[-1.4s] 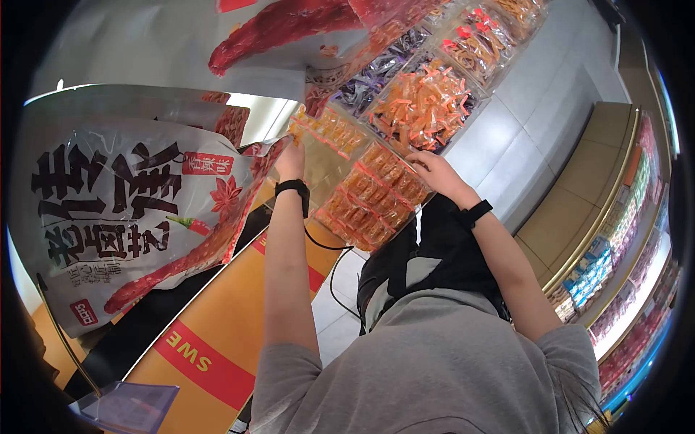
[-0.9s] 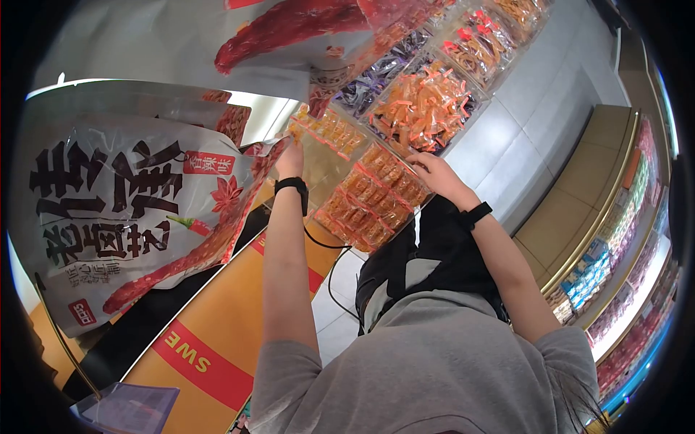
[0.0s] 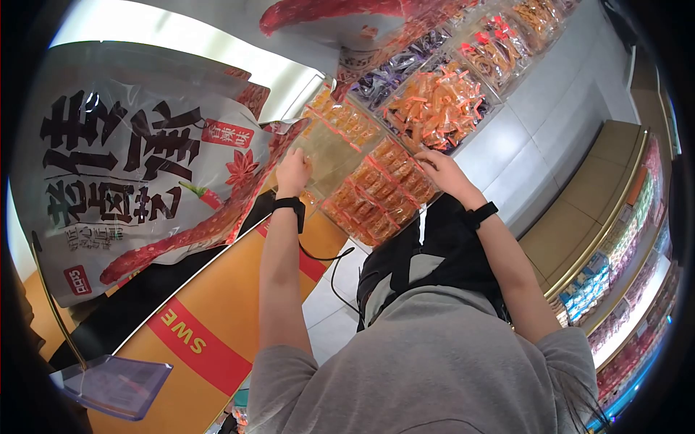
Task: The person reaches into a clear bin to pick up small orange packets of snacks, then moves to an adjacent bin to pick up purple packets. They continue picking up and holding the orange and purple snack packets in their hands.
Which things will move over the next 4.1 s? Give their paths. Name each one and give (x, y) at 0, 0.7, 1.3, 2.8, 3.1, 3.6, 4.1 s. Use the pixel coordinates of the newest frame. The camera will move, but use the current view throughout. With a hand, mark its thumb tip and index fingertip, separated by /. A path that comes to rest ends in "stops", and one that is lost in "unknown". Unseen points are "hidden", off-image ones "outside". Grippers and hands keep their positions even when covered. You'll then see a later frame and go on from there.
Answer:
small yellow-orange snack packet: (306, 161) (308, 154) (316, 127) hidden hidden hidden hidden
small yellow-orange snack packet: hidden hidden hidden (301, 163) (304, 156) (317, 129) (317, 123)
left hand: (310, 165)/(305, 161) (311, 158)/(304, 147) (321, 136)/(313, 133) (306, 164)/(299, 158) (307, 164)/(299, 157) (327, 142)/(323, 140) (323, 138)/(323, 135)

